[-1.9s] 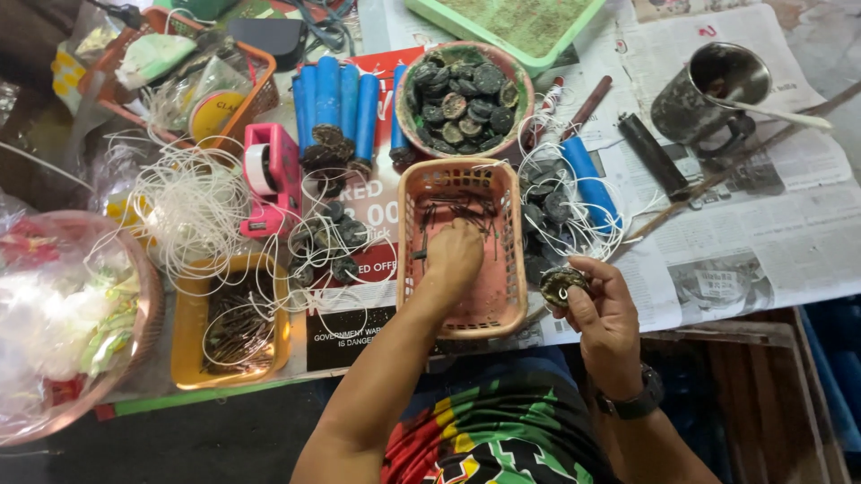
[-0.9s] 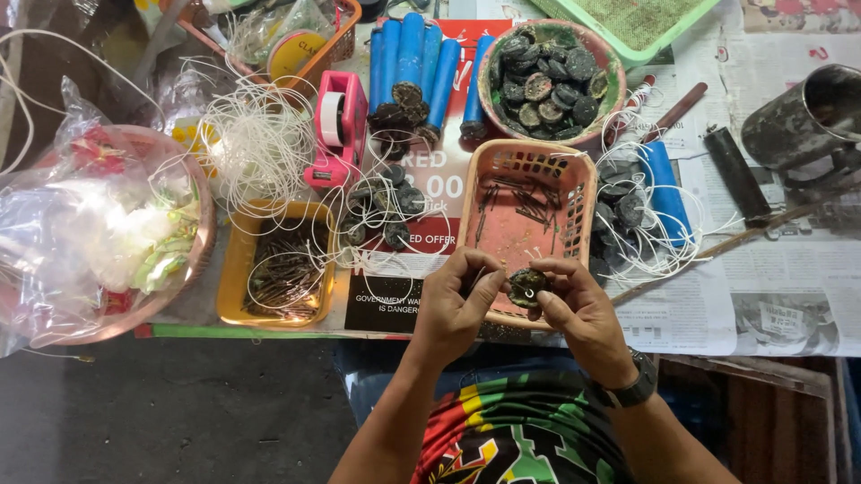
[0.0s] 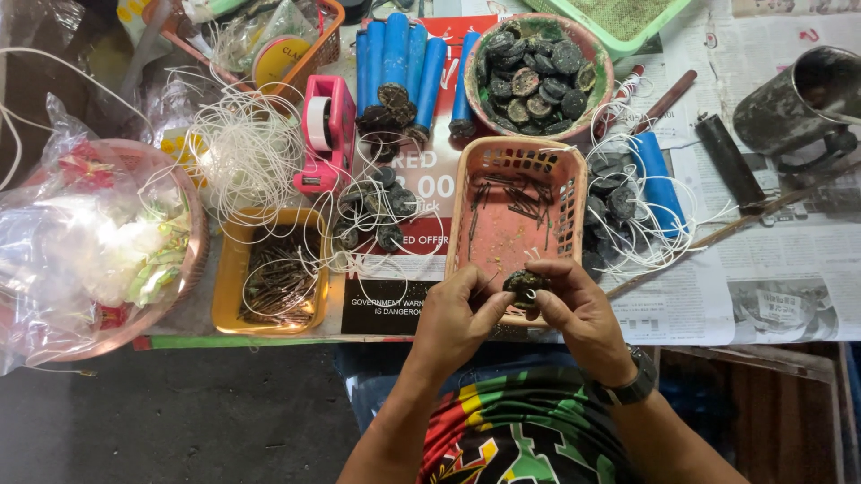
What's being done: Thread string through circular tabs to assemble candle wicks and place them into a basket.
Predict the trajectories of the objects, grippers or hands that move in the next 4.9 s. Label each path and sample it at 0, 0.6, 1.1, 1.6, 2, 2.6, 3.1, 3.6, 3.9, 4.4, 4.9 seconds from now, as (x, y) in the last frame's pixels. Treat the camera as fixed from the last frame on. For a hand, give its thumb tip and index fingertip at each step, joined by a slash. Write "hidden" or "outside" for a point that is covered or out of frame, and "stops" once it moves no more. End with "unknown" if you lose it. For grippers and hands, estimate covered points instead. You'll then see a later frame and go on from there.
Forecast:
dark round wick tab: (523, 286) (515, 307) (551, 300) hidden hidden hidden hidden hidden hidden hidden hidden
dark round wick tab: hidden hidden hidden hidden hidden (494, 105) (544, 111) (508, 271) (498, 285) (480, 296) (467, 302)
white wick string: (531, 293) (554, 247) (567, 274) (643, 159) hidden hidden hidden hidden hidden hidden hidden
left hand: (511, 293)/(497, 298) (498, 305)/(503, 309) (491, 329)/(501, 323) (459, 316)/(465, 314) (452, 320)/(453, 322) (442, 321)/(442, 323) (424, 312)/(429, 314) (473, 311)/(477, 306) (479, 306)/(482, 305) (468, 310)/(479, 305) (462, 308)/(467, 312)
right hand: (539, 296)/(530, 265) (580, 266)/(553, 251) (575, 277)/(565, 267) (650, 166)/(641, 156) (567, 130)/(564, 120) (504, 117)/(491, 105) (553, 130)/(544, 93) (519, 288)/(511, 252) (507, 306)/(500, 259) (496, 324)/(483, 300) (485, 330)/(467, 309)

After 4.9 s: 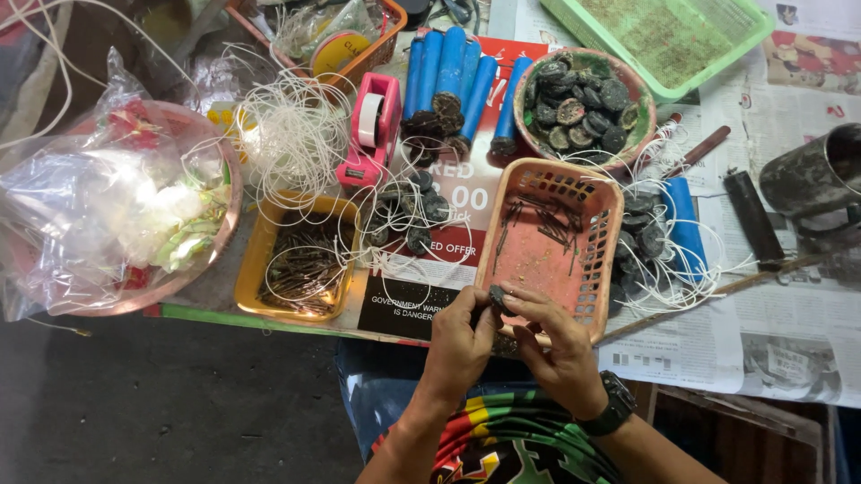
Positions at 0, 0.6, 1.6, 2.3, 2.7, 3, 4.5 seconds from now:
dark round wick tab: (500, 298) (441, 302) (434, 308) (438, 315) (443, 314) (499, 326) (470, 348)
white wick string: hidden hidden (302, 100) (426, 132) (569, 237) (554, 278) (526, 292)
left hand: (493, 305)/(497, 309) (437, 312)/(434, 321) (432, 317)/(433, 321) (434, 322)/(438, 326) (444, 325)/(449, 325) (491, 336)/(496, 342) (463, 355)/(472, 358)
right hand: (515, 327)/(503, 303) (393, 201)/(391, 205) (317, 109)/(307, 96) (447, 61)/(445, 31) (564, 183)/(567, 164) (555, 209)/(547, 205) (578, 231)/(588, 222)

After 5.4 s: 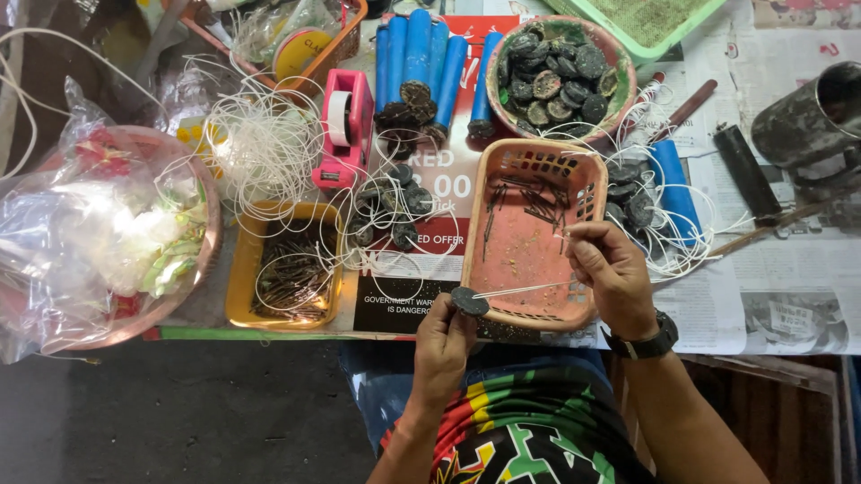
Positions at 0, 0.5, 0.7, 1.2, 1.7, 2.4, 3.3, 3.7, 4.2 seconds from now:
dark round wick tab: (470, 301) (504, 304) (519, 295) (591, 295) (662, 289) (613, 274) (544, 286) (535, 290) (543, 294)
white wick string: (522, 289) (535, 319) (541, 306) hidden hidden (621, 281) (550, 325) (543, 336) (566, 297)
small thin metal pin: hidden hidden hidden hidden hidden (556, 235) (524, 291) hidden hidden
left hand: (469, 308)/(480, 314) (497, 311)/(510, 303) (507, 316)/(519, 307) (538, 300)/(527, 299) (533, 200)/(530, 199) (551, 255)/(568, 220) (527, 289)/(517, 302) (532, 297)/(519, 318) (526, 297)/(524, 321)
right hand: (576, 245)/(567, 235) (519, 316)/(501, 287) (531, 307)/(513, 284) (599, 300)/(587, 281) (672, 298)/(662, 278) (629, 277)/(622, 247) (557, 300)/(545, 255) (550, 306)/(536, 264) (552, 295)/(534, 272)

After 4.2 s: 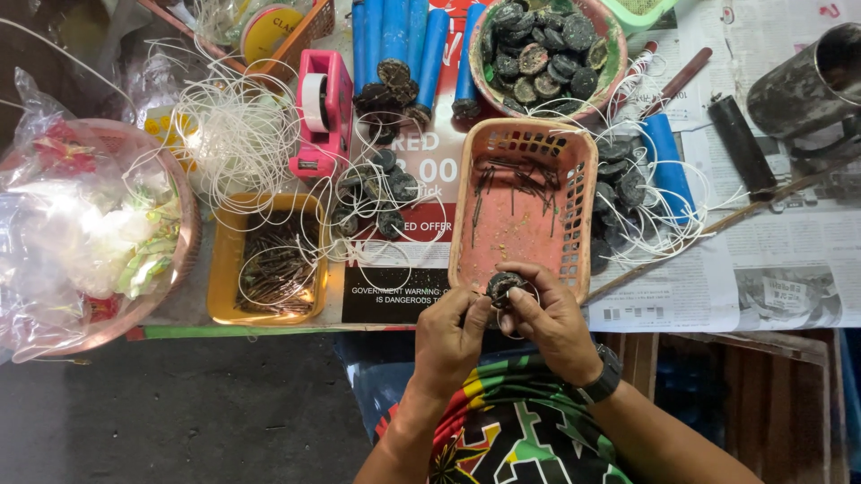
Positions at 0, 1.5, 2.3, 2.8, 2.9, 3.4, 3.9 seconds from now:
dark round wick tab: (506, 289) (462, 307) (398, 350) (527, 304) (600, 253) hidden hidden
white wick string: (529, 292) (454, 311) (461, 321) (602, 267) (663, 249) (656, 162) hidden
black-handled threading needle: hidden (454, 376) (462, 400) hidden hidden hidden hidden
left hand: (486, 294)/(486, 318) (447, 305)/(453, 316) (393, 353)/(406, 354) (492, 329)/(492, 329) (490, 321)/(494, 315) (424, 310)/(437, 310) (405, 286)/(424, 290)
right hand: (516, 290)/(498, 266) (486, 323)/(470, 315) (525, 298)/(510, 298) (686, 230)/(660, 233) (728, 223)/(692, 231) (699, 155)/(684, 154) (534, 137)/(536, 108)

